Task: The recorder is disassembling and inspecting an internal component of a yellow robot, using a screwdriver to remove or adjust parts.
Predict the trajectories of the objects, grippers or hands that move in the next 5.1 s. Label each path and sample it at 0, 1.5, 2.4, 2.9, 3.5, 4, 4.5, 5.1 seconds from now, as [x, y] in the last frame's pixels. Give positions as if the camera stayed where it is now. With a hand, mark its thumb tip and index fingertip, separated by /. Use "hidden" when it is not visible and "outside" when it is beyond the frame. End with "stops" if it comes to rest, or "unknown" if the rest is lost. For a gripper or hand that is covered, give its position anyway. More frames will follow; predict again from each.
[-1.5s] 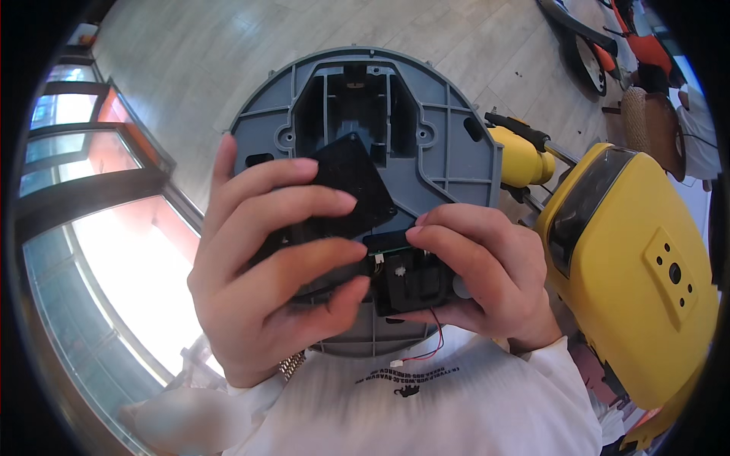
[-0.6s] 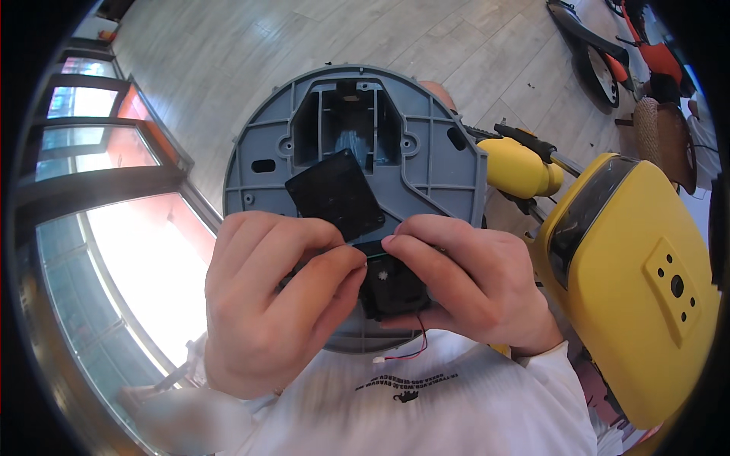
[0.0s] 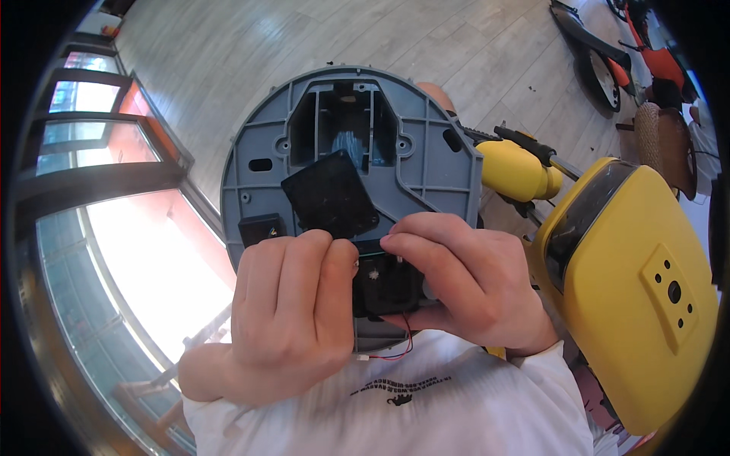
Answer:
black gear housing with red wire: [384, 284] [384, 291] [284, 304] [289, 274] [290, 280] [291, 278] [301, 291] [307, 301]
black-handled screwdriver: hidden [458, 273] [566, 342] [462, 317] [435, 245] [439, 262] [484, 248] hidden
small green circuit board: [372, 254] [369, 252] [292, 258] hidden hidden hidden hidden hidden
left hand: [330, 285]/[334, 248] [374, 332]/[341, 250] [230, 329]/[290, 222] [286, 316]/[296, 214] [273, 333]/[293, 219] [274, 330]/[295, 217] [319, 336]/[266, 214] [321, 334]/[292, 259]
right hand: [408, 307]/[400, 240] [396, 332]/[395, 242] outside/[645, 378] [453, 407]/[545, 351] [479, 338]/[531, 231] [478, 365]/[525, 265] [412, 222]/[438, 183] [349, 265]/[328, 253]

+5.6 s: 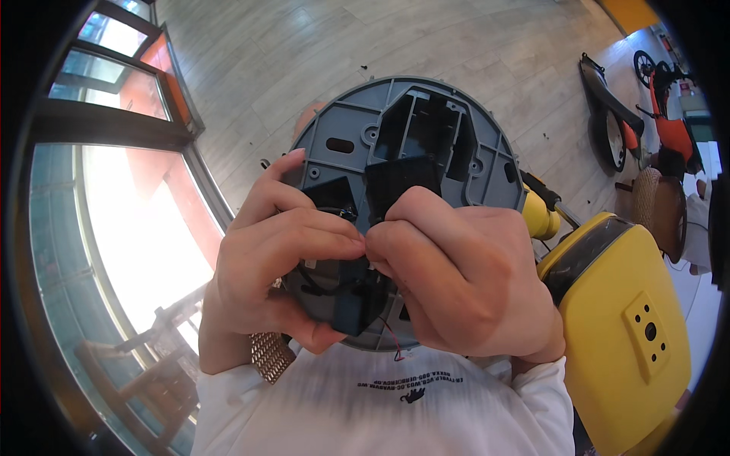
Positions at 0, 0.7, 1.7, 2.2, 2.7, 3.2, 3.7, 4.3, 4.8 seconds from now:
black gear housing with red wire: [358, 296] [348, 291] [380, 280] [388, 269] [392, 270] [396, 275] [397, 274] [398, 274] [389, 276]
black-handled screwdriver: hidden hidden [533, 274] [582, 282] [565, 280] [538, 277] [527, 275] [523, 276] [502, 299]
small green circuit board: hidden [358, 271] [374, 240] [381, 231] [386, 229] [391, 230] [391, 233] [391, 236] [381, 238]
left hand: [351, 332]/[347, 251] [335, 322]/[325, 270] [349, 264]/[369, 221] [352, 243]/[375, 210] [353, 246]/[362, 197] [353, 245]/[365, 204] unknown
right hand: [405, 265]/[390, 245] [386, 297]/[365, 228] [585, 198]/[530, 193] [662, 307]/[642, 233] [616, 366]/[636, 253] [576, 377]/[616, 257] [547, 354]/[640, 252] [521, 349]/[584, 252] [471, 294]/[532, 305]

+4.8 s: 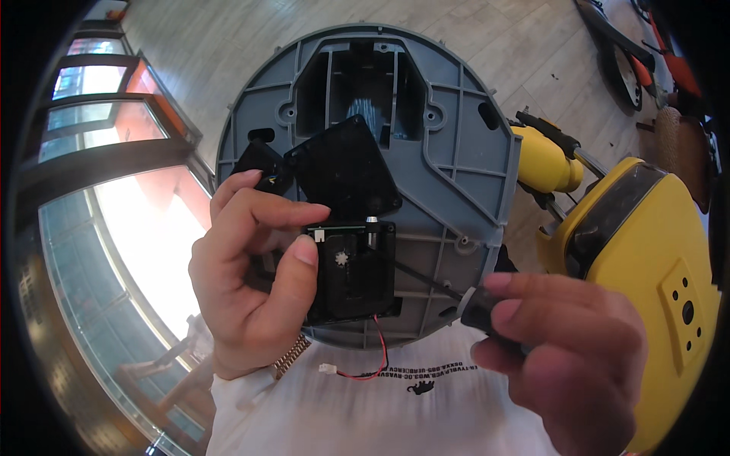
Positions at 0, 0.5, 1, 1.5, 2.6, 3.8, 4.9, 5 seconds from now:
black gear housing with red wire: [352, 272] [364, 268] [383, 255] [368, 257] [352, 262] [370, 256] [370, 267] [370, 267]
black-handled screwdriver: [482, 310] [468, 315] [506, 310] [491, 302] [488, 297] [639, 248] [524, 151] [520, 150]
small green circuit board: [339, 229] [336, 235] [350, 220] [344, 218] [343, 219] [351, 229] [353, 252] [353, 252]
left hand: [305, 247]/[310, 209] [321, 258]/[313, 219] [385, 315]/[350, 201] [379, 303]/[335, 206] [393, 318]/[304, 202] [373, 306]/[318, 189] [255, 281]/[242, 211] [257, 282]/[247, 216]
right hand: [455, 291]/[507, 340] [476, 354]/[500, 375] [478, 310]/[531, 283] [462, 324]/[499, 274] [454, 344]/[501, 272] [564, 318]/[635, 214] [486, 228]/[499, 131] [483, 223]/[500, 132]

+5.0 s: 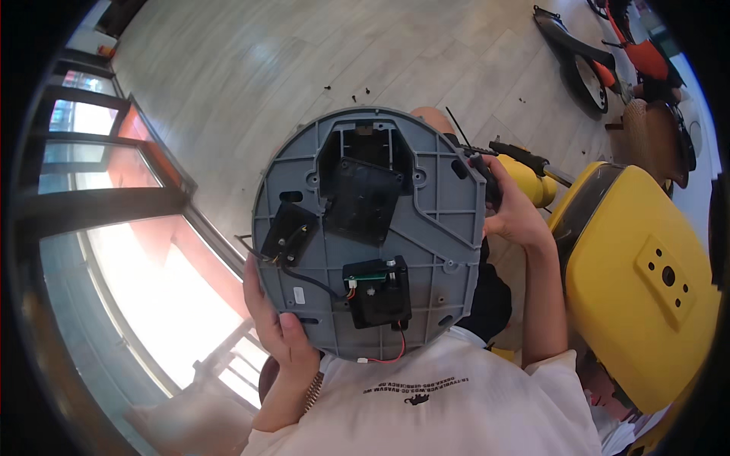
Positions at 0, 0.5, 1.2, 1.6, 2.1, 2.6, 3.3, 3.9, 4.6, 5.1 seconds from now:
black-handled screwdriver: [485, 177] [552, 192] [449, 241] [429, 255] [428, 259] [424, 252] [414, 255] stops
small green circuit board: [366, 278] [366, 278] [364, 272] [362, 273] [308, 262] [266, 244] [314, 172] [311, 176] [308, 176] [308, 170]
left hand: [280, 318]/[259, 263] [252, 314]/[263, 328] [337, 291]/[335, 283] [338, 291]/[334, 284] [303, 283]/[303, 283] [258, 257]/[266, 266] [321, 217]/[312, 220] [298, 217]/[299, 217] [288, 218]/[297, 214] [304, 223]/[301, 217]
right hand: [464, 244]/[466, 165] [533, 191]/[549, 164] [440, 268]/[457, 215] [421, 305]/[411, 245] [416, 301]/[408, 249] [431, 314]/[436, 223] [348, 193]/[320, 150] [346, 209]/[328, 162] [346, 201]/[326, 163] [350, 190]/[327, 156]

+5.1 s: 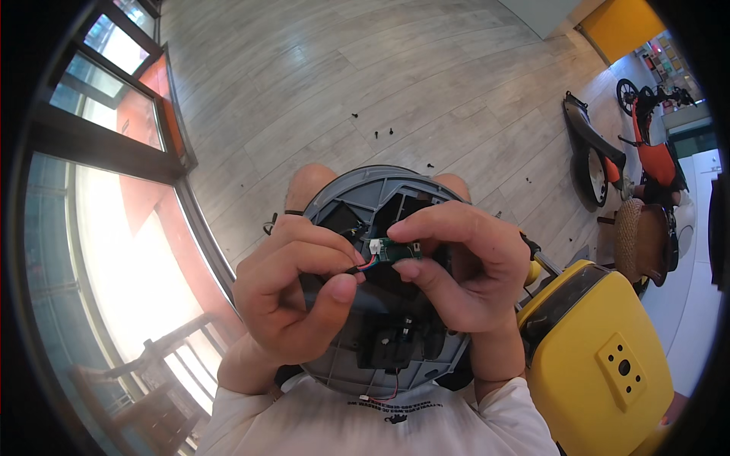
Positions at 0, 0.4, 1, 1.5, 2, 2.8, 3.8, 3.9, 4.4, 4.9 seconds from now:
small green circuit board: [394, 249] [392, 248] [383, 252] [390, 246] [390, 248] [391, 253] [392, 253] [392, 253] [396, 258] [404, 268]
left hand: [347, 277]/[346, 270] [354, 280]/[347, 273] [349, 280]/[340, 277] [373, 288]/[359, 278] [374, 291]/[359, 283] [376, 292]/[365, 283] unknown
right hand: [399, 259]/[397, 229] [402, 258]/[397, 227] [409, 253]/[395, 232] [412, 242]/[395, 222] [409, 248]/[395, 227] [410, 256]/[401, 228] [409, 256]/[404, 231] [410, 254]/[404, 231] [412, 259]/[411, 238] [402, 291]/[410, 240]

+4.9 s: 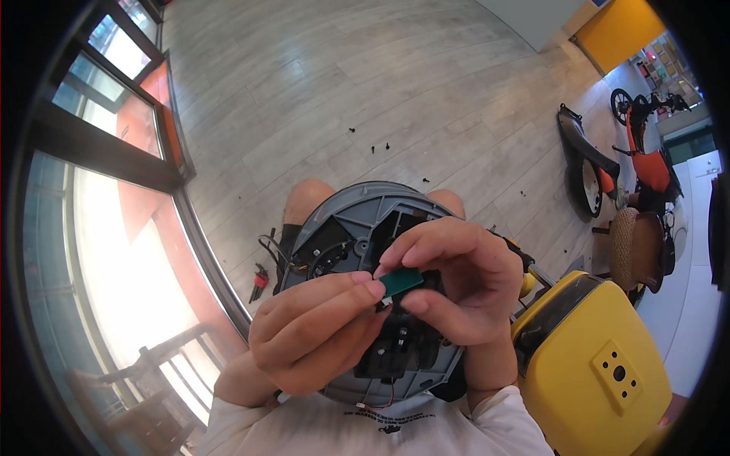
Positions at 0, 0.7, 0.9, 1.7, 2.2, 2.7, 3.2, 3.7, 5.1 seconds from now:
small green circuit board: [400, 282] [409, 297] [409, 297] [409, 302] [412, 298] [410, 286] [410, 283] [409, 282] [390, 279]
left hand: [370, 302]/[367, 305] [380, 305]/[366, 311] [381, 306]/[371, 312] [374, 306]/[369, 308] [373, 304]/[367, 306] [373, 302]/[368, 303] [374, 302]/[370, 302] [374, 305]/[371, 305] [357, 300]/[347, 289]
right hand: [399, 303]/[406, 255] [416, 304]/[433, 263] [416, 305]/[434, 264] [423, 312]/[441, 265] [429, 308]/[441, 231] [427, 298]/[440, 217] [426, 290]/[441, 211] [423, 288]/[436, 213] [401, 272]/[415, 230]

